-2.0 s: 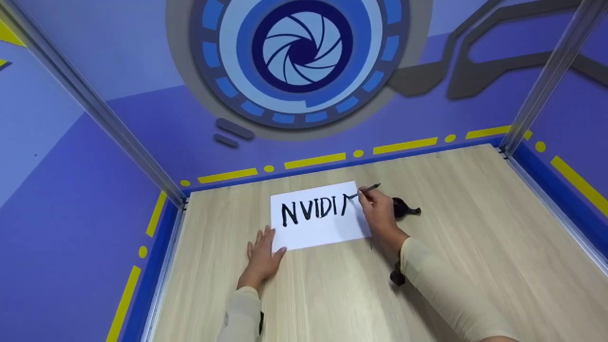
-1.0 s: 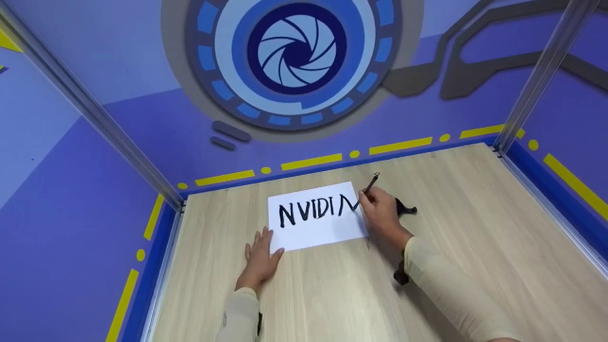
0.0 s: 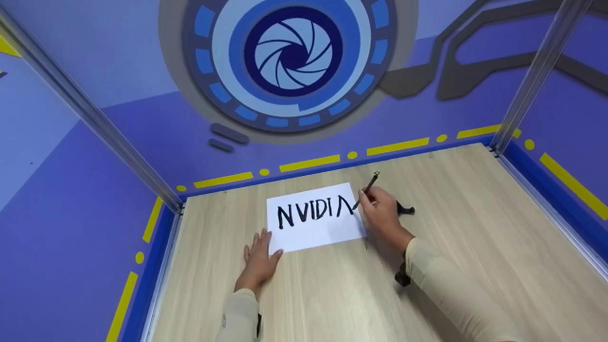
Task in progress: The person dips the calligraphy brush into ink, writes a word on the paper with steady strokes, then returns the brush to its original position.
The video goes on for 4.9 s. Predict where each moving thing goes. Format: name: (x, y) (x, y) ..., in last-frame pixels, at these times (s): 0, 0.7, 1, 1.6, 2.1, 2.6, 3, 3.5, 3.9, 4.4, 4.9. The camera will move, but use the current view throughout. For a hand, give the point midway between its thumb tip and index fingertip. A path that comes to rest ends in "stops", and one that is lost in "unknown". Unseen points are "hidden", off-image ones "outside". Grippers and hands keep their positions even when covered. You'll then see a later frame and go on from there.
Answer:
dark calligraphy brush: (366, 192) (365, 192) (366, 192) (367, 195) (369, 200) (367, 204) (364, 205) (364, 205) (364, 207) (359, 207) (367, 198)
right hand: (363, 198) (363, 199) (362, 199) (363, 201) (366, 203) (362, 206) (357, 207) (358, 208) (359, 209) (354, 210) (363, 199)

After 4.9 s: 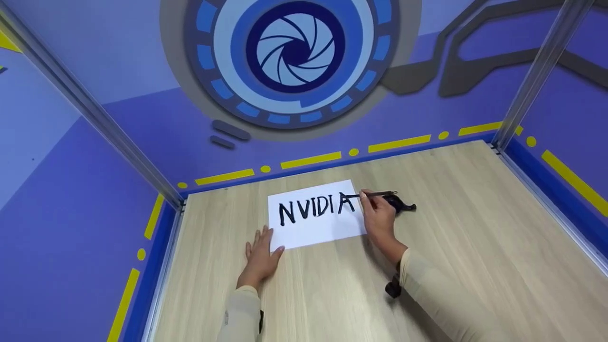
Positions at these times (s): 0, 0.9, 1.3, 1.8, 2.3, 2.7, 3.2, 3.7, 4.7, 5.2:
dark calligraphy brush: (369, 195) (393, 187) (415, 185) (412, 195) (412, 199) stops
right hand: (364, 196) (392, 193) (415, 183) (412, 192) (411, 197) stops

